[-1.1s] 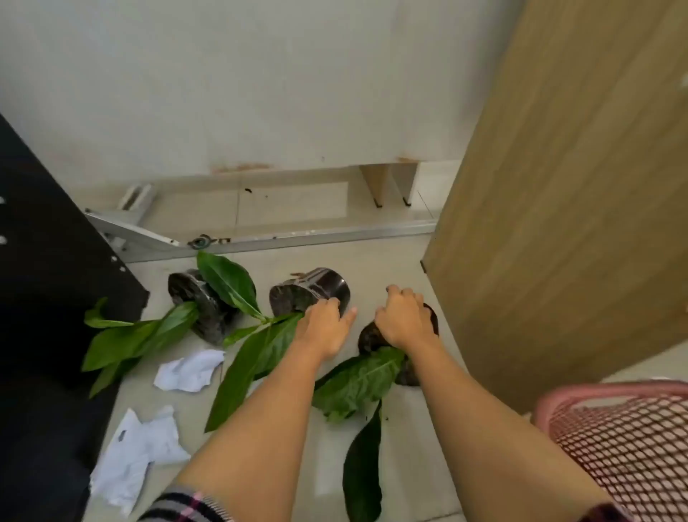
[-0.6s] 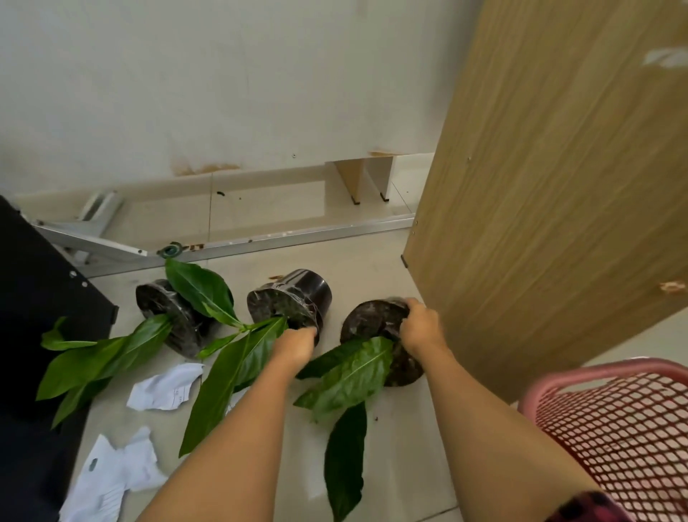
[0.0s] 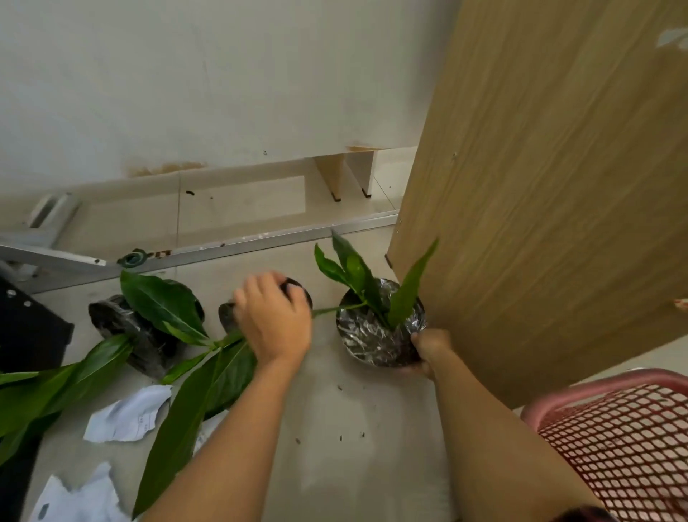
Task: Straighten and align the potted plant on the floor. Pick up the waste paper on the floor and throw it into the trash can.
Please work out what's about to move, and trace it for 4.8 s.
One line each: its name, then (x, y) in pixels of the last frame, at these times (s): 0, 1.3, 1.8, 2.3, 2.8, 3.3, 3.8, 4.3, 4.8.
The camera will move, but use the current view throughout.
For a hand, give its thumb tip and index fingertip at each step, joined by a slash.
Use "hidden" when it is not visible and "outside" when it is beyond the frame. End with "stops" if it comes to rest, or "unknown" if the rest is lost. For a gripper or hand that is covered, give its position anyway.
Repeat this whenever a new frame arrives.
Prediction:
leafy plant in black pot: (381, 321) (369, 284) stops
leafy plant in black pot: (234, 319) (251, 315) (260, 304) (260, 294) (254, 294) stops
leafy plant in black pot: (138, 334) (138, 334) (138, 334) (138, 334) (138, 334) (138, 325) (154, 323) stops
white waste paper scraps: (102, 479) (102, 479) (102, 479) (102, 479) (102, 479) (102, 479) (102, 479) (102, 479) (125, 457)
left hand: (285, 280)/(279, 279) (297, 378)/(307, 382) (267, 333)/(261, 340) (253, 314)/(254, 319) (213, 329)/(225, 332) (142, 357)/(162, 354) (134, 351)/(136, 354) (128, 429)/(83, 405) (172, 513)/(93, 453)
right hand: (412, 340)/(403, 338) (266, 319)/(285, 295) (296, 307)/(291, 313) (289, 306)/(284, 302) (273, 306)/(279, 294) (151, 332)/(162, 297) (168, 327)/(171, 334) (143, 428)/(182, 373) (184, 442)/(164, 371)

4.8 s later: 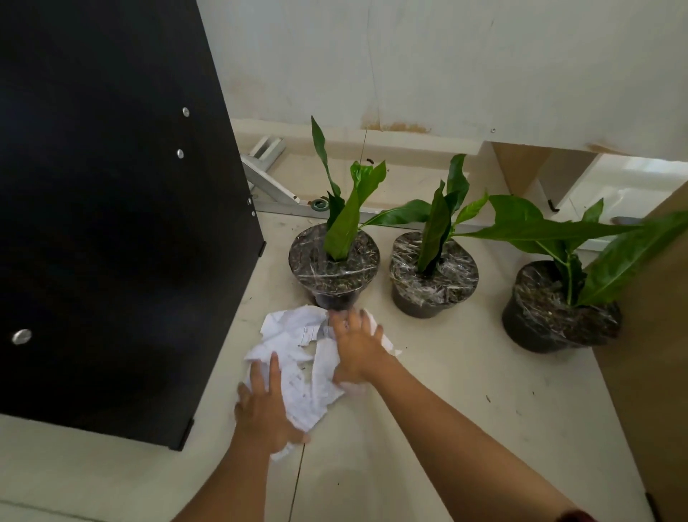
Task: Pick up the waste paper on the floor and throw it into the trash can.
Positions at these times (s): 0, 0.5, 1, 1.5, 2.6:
white waste paper scraps: (304, 366) (328, 352) (357, 336) (496, 314) hidden
left hand: (316, 432)/(271, 350) (320, 409)/(315, 330) (334, 339)/(345, 340) (423, 286)/(406, 283) outside
right hand: (336, 377)/(334, 307) (332, 393)/(324, 341) (354, 341)/(348, 339) (420, 303)/(418, 293) outside

